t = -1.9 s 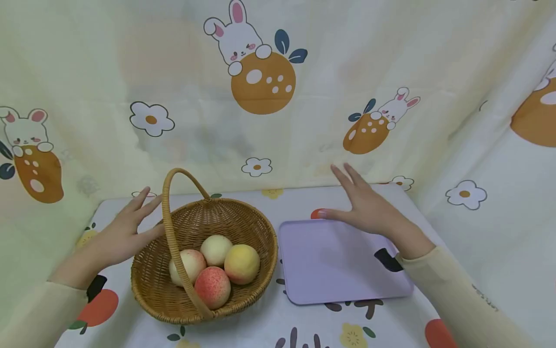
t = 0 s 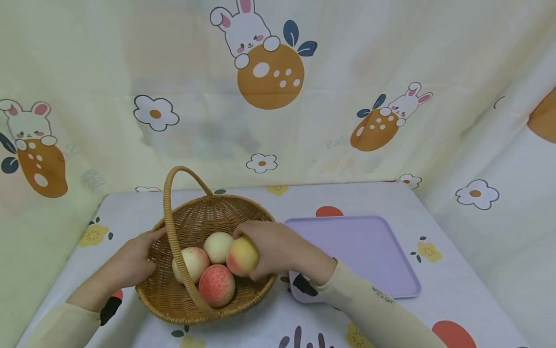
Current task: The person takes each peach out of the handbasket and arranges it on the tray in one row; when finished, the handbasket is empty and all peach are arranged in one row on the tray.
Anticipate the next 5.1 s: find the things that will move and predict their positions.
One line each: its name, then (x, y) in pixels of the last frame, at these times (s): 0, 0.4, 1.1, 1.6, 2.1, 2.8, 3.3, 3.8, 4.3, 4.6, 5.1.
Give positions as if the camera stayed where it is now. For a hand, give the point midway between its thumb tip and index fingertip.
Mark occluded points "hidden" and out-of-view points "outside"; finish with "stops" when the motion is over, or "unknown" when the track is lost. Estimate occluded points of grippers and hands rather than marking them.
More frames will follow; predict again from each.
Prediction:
yellow peach with red blush: (243, 256) (262, 239) (301, 213) (305, 242) (303, 247) stops
red peach: (217, 285) (217, 285) (217, 285) (217, 285) (217, 285) (217, 285) (217, 285) (217, 285) (216, 286) (215, 287) (226, 260)
right hand: (253, 255) (271, 237) (307, 211) (310, 236) (309, 243) (294, 211) (250, 230) (227, 257) (226, 283) (224, 285) (236, 256)

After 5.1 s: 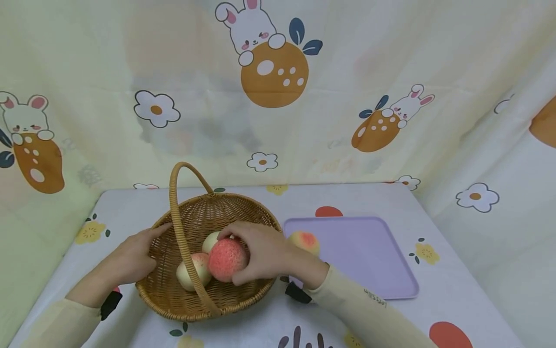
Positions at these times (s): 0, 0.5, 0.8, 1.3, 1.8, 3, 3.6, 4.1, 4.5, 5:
red peach: (228, 260) (280, 228) (305, 226) (323, 230) (336, 237) (332, 249) stops
right hand: (237, 256) (288, 222) (312, 222) (328, 227) (341, 233) (331, 234) (265, 222) (237, 241) (236, 248) (239, 255)

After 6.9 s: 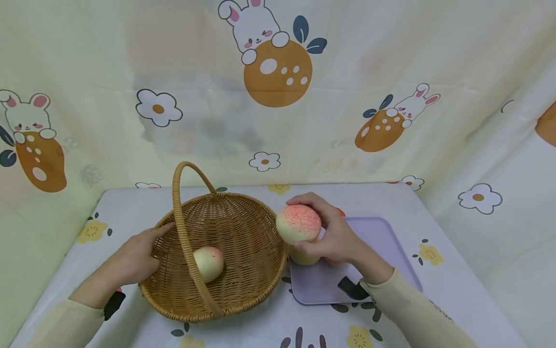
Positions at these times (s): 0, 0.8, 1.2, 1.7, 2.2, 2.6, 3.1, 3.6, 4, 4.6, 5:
pale peach with pink speckles: (298, 225) (356, 227) (367, 240) (365, 246) stops
cream and pink peach: (207, 264) (207, 264) (207, 264) (207, 264) (207, 264) (207, 264) (207, 264) (200, 267) (205, 282) (216, 287) (228, 260)
right hand: (300, 223) (354, 223) (363, 235) (367, 243) (366, 241) (310, 218) (229, 253) (223, 269) (226, 279) (230, 282) (235, 260)

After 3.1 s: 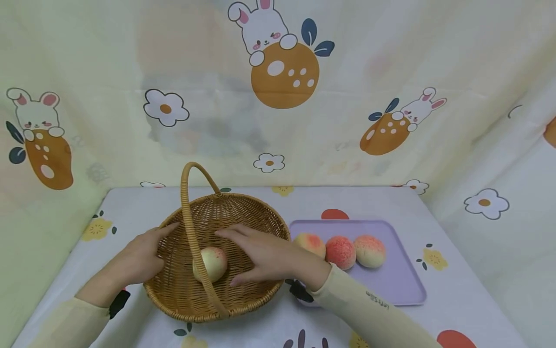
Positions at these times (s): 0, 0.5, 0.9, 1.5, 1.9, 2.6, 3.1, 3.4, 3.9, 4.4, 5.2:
cream and pink peach: (210, 264) (210, 266) (213, 281) (223, 284) (234, 257) (290, 238) (332, 237) (373, 227) (400, 237) (399, 251) (399, 250)
right hand: (234, 254) (226, 270) (229, 279) (234, 282) (239, 261) (290, 239) (333, 235) (373, 224) (399, 234) (399, 247) (399, 246)

